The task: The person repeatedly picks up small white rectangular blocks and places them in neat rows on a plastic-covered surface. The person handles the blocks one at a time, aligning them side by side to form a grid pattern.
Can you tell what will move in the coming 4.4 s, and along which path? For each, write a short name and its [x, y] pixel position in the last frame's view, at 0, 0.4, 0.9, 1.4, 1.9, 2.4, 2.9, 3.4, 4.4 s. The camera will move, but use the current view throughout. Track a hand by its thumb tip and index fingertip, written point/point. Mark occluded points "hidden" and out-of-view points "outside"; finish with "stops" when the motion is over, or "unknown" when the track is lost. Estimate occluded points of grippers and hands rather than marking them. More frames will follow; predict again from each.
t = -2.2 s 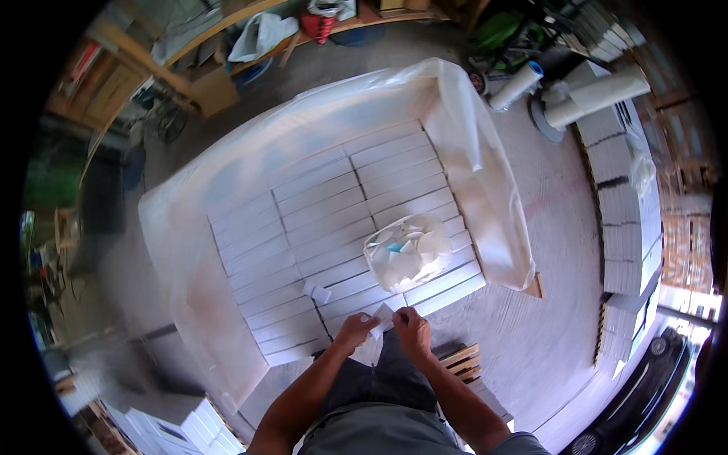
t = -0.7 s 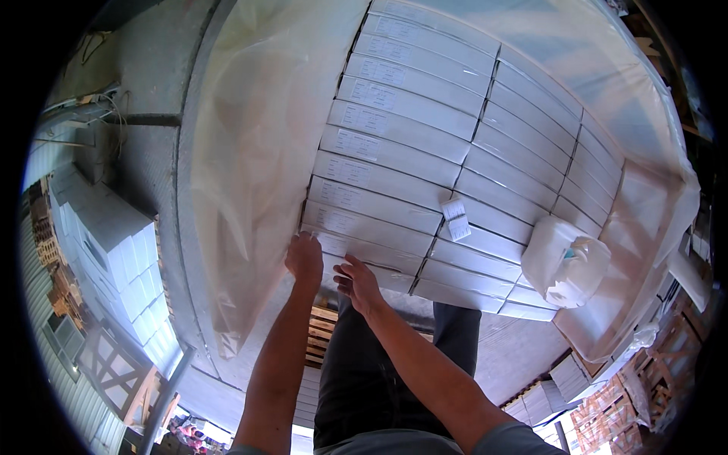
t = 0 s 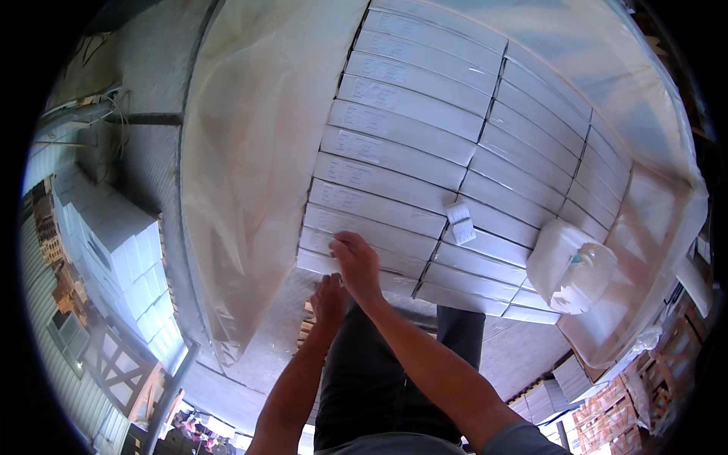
white adhesive label: hidden hidden hidden [393, 350] [473, 389] [540, 401] [538, 415] [534, 415] [533, 400]
left hand: [343, 284]/[339, 281] [335, 298]/[332, 297] [332, 296]/[332, 296] [390, 312]/[417, 326] [492, 366]/[506, 368] [558, 401]/[550, 395] [558, 415]/[546, 410] [553, 415]/[538, 412] [541, 416]/[523, 413]
right hand: [338, 243]/[335, 240] [353, 264]/[356, 264] [320, 251]/[321, 244] [403, 342]/[405, 324] [502, 381]/[494, 364] [578, 384]/[565, 373] [571, 401]/[557, 392] [561, 412]/[549, 396] [545, 399]/[539, 383]

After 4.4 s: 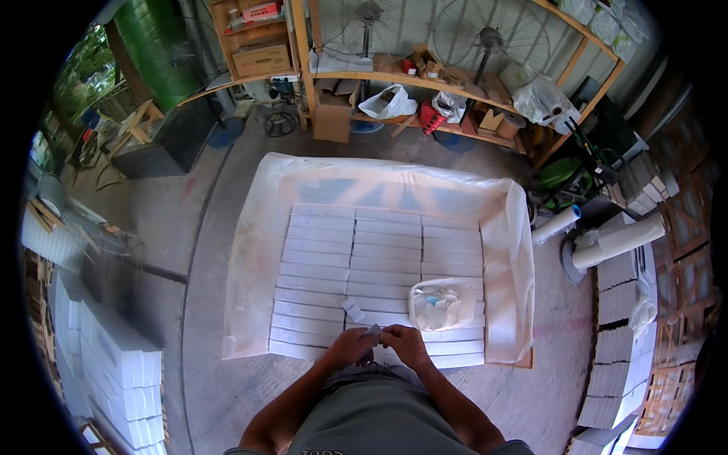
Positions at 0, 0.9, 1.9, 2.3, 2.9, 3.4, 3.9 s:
white adhesive label: [371, 334] [373, 330] [397, 344] [461, 358] [422, 346] [385, 335] [340, 350]
left hand: [376, 338]/[374, 348] [376, 332]/[378, 339] [390, 333]/[386, 337] [409, 324]/[405, 329] [419, 328]/[416, 335] [375, 342]/[377, 349] [335, 357]/[341, 362]
right hand: [383, 336]/[382, 335] [382, 331]/[386, 328] [396, 335]/[399, 334] [467, 362]/[464, 363] [438, 347]/[433, 351] [398, 336]/[394, 339] [351, 347]/[348, 350]

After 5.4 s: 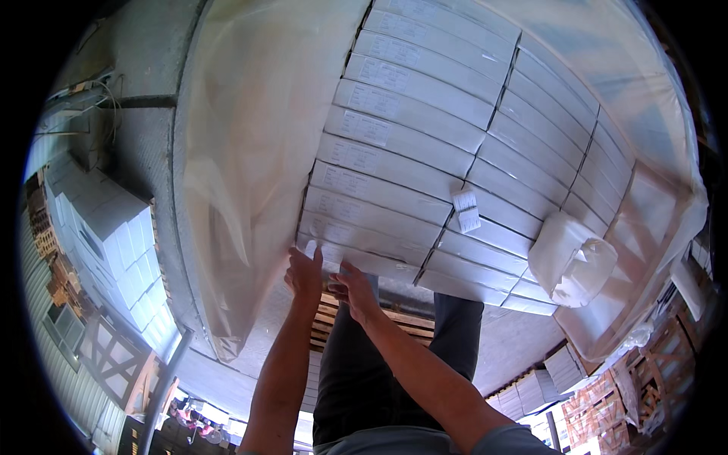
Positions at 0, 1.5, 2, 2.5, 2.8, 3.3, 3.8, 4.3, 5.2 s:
stack of white labels: [466, 212] [462, 205] [487, 321] [538, 392] [528, 409] [511, 423] [515, 427] [513, 423] [501, 425]
left hand: [315, 250]/[300, 256] [381, 272]/[380, 268] [480, 284]/[492, 280] [564, 352]/[557, 354] [566, 378]/[555, 389] [556, 397]/[555, 395] [559, 402]/[556, 408] [558, 405]/[564, 396] [556, 399]/[548, 393]
right hand: [339, 274]/[342, 263] [456, 221]/[475, 205] [477, 341]/[504, 311] [568, 392]/[583, 368] [552, 409]/[559, 376] [554, 411]/[548, 391] [561, 411]/[556, 394] [558, 408]/[551, 392] [589, 396]/[581, 383]

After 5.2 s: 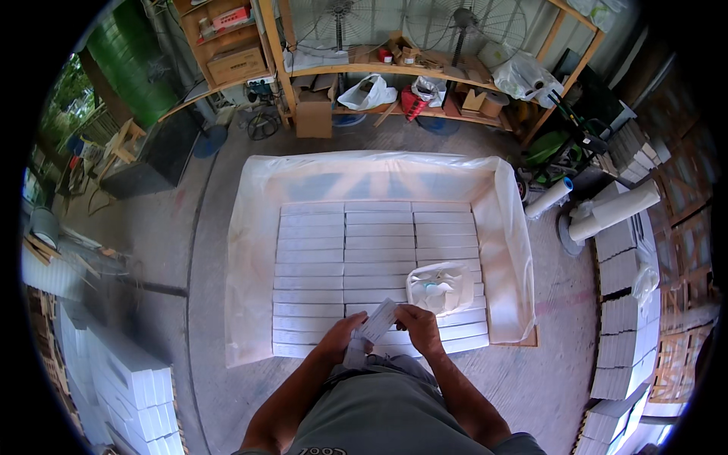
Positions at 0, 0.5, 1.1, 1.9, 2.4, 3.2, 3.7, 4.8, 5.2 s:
white adhesive label: [379, 321] [376, 326] [373, 329] [371, 335] [368, 336] [370, 332] [373, 334] [453, 333] [448, 344]
label backing paper: hidden hidden hidden hidden hidden hidden hidden [416, 320] [430, 297]
left hand: [364, 317]/[374, 326] [374, 320]/[379, 323] [371, 319]/[379, 321] [374, 328]/[379, 327] [374, 330]/[374, 330] [375, 326]/[377, 327] [377, 329]/[375, 327] [403, 319]/[401, 322] [426, 300]/[419, 302]
right hand: [399, 311]/[394, 312] [394, 318]/[391, 316] [392, 319]/[390, 316] [388, 325]/[383, 325] [385, 327]/[384, 323] [391, 323]/[391, 317] [387, 325]/[391, 320] [464, 339]/[459, 340] [457, 343]/[453, 346]

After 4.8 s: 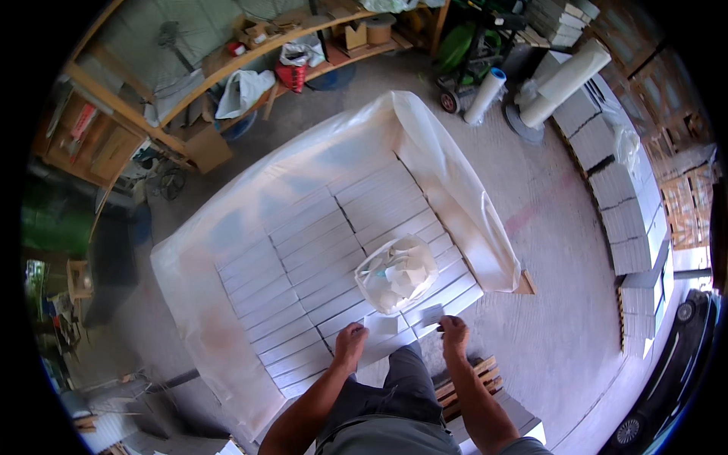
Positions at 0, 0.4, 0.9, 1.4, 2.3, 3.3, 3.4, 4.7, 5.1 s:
white adhesive label: [430, 315] [431, 329] [374, 336] [368, 371] [365, 369] hidden hidden hidden hidden
label backing paper: [381, 324] [390, 283] hidden hidden hidden hidden hidden hidden hidden
left hand: [366, 331]/[367, 332] [386, 291]/[382, 293] [370, 339]/[366, 348] [358, 376]/[358, 380] [353, 371]/[354, 373] [326, 377]/[324, 380] [321, 376]/[324, 380] [321, 360]/[350, 364] [321, 361]/[348, 375]
right hand: [444, 318]/[441, 319] [440, 325]/[437, 327] [383, 328]/[387, 328] [380, 366]/[381, 367] [374, 363]/[376, 365] [339, 376]/[342, 377] [350, 372]/[354, 375] [341, 378]/[343, 370] [340, 379]/[343, 373]

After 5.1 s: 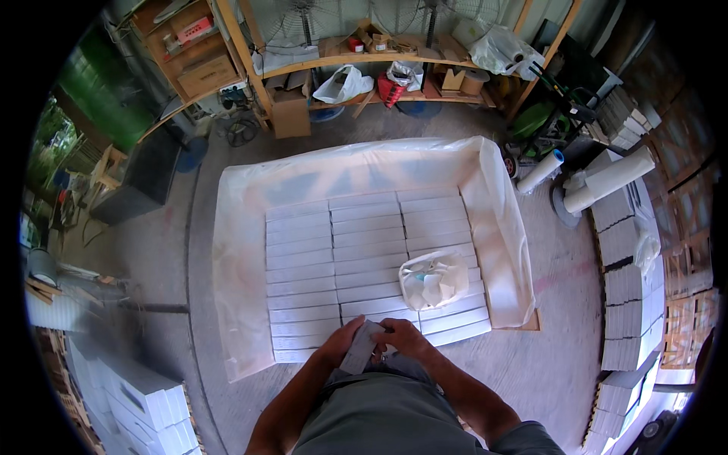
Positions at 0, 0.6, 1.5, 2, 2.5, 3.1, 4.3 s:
white adhesive label: hidden [371, 332] [362, 341] [361, 342] [361, 342] [365, 340] [377, 340]
left hand: [362, 317]/[381, 337] [359, 321]/[381, 335] [366, 327]/[372, 328] [365, 330]/[370, 331] [364, 332]/[370, 331] [370, 335]/[367, 334] [364, 327]/[372, 328]
right hand: [375, 337]/[375, 335] [389, 321]/[387, 322] [386, 325]/[377, 328] [382, 328]/[376, 332] [381, 331]/[376, 333] [378, 333]/[380, 329] [385, 326]/[386, 324]

